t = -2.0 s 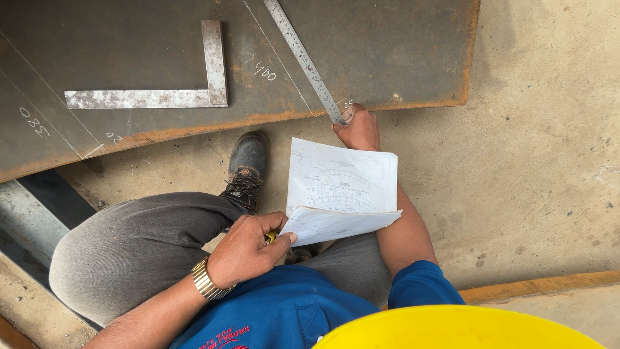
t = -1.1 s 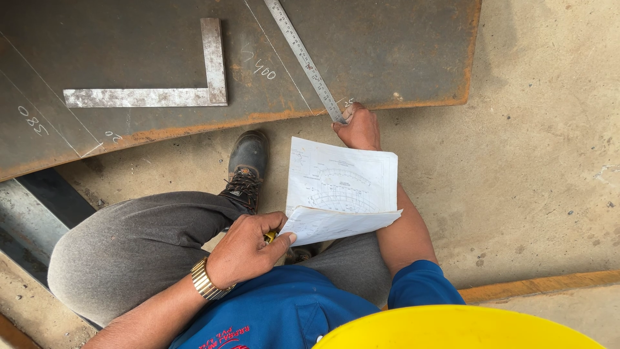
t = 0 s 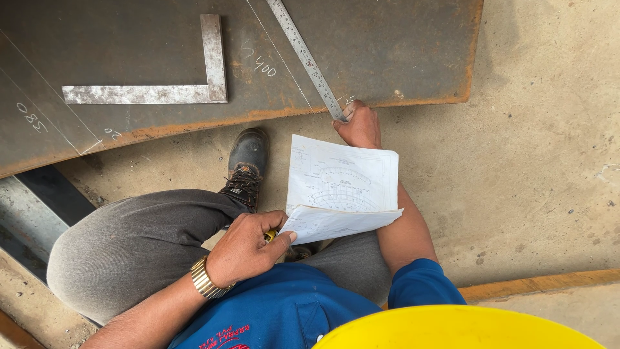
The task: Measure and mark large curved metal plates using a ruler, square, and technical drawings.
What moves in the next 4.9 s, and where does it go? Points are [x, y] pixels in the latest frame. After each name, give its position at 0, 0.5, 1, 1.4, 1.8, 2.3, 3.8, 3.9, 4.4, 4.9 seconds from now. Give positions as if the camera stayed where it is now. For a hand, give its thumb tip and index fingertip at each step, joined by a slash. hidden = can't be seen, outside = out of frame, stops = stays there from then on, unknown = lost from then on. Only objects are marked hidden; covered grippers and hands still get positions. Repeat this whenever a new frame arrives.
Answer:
steel ruler: [307, 60] [308, 60] [304, 57] [308, 59] [237, 74] [97, 117] [120, 137] stops
folded paper technical drawings: [344, 191] [344, 191] [345, 192] [345, 194] [337, 251] [245, 329] [86, 253] stops
yellow tape measure: [271, 236] [271, 236] [272, 236] [276, 240] [261, 284] outside hidden hidden hidden hidden
left hand: [293, 236]/[287, 239] [293, 236]/[287, 238] [293, 237]/[290, 237] [296, 240]/[294, 238] [282, 286]/[278, 278] outside [71, 316]/[77, 310] stops
right hand: [335, 125]/[345, 117] [335, 124]/[345, 116] [335, 125]/[344, 117] [331, 130]/[345, 120] [297, 141]/[307, 130] [176, 156]/[189, 158] [137, 166]/[138, 164] stops

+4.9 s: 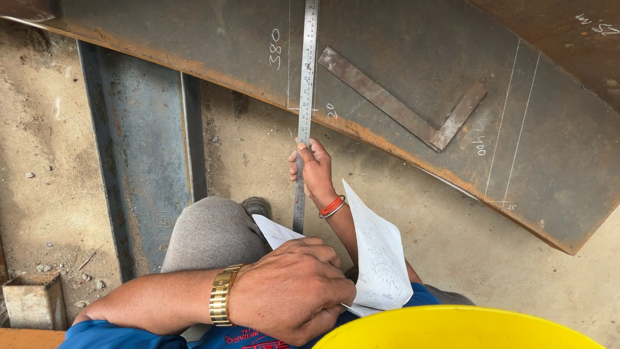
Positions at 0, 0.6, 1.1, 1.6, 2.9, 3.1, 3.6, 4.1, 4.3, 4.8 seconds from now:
folded paper technical drawings: [375, 257] [373, 257] [373, 257] [371, 255] [363, 239] [362, 239] [361, 248] stops
yellow tape measure: hidden hidden hidden hidden [299, 229] [299, 229] [302, 235] [303, 236] [304, 238] [304, 242]
left hand: [332, 316]/[329, 307] [333, 306]/[336, 299] [332, 307]/[331, 301] [332, 301]/[332, 292] [322, 236]/[319, 230] [323, 237]/[318, 233] [324, 243]/[315, 241] [325, 248]/[316, 243] [325, 248]/[315, 244] [326, 252]/[313, 248]

